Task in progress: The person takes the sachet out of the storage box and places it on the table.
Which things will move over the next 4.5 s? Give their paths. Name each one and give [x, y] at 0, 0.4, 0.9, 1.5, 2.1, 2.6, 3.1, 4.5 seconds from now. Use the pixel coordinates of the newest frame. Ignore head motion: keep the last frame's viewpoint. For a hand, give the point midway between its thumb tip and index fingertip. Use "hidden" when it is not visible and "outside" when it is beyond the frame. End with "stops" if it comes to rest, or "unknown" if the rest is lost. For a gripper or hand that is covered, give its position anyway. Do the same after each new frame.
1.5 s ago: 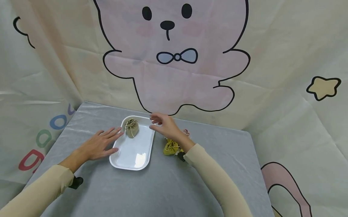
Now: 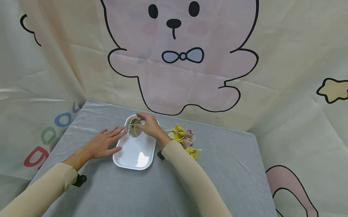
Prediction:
olive-beige drawstring sachet: [135, 128] [134, 128] [134, 129] [135, 129] [138, 128] [143, 122] [153, 119] [169, 150]
right hand: [137, 120] [135, 122] [135, 122] [136, 122] [140, 119] [146, 112] [155, 110] [173, 147]

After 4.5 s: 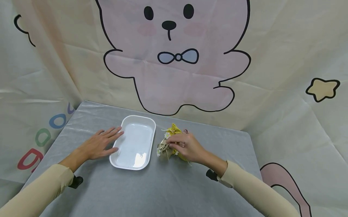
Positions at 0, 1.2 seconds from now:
olive-beige drawstring sachet: [166, 149] [167, 165]
right hand: [169, 146] [171, 164]

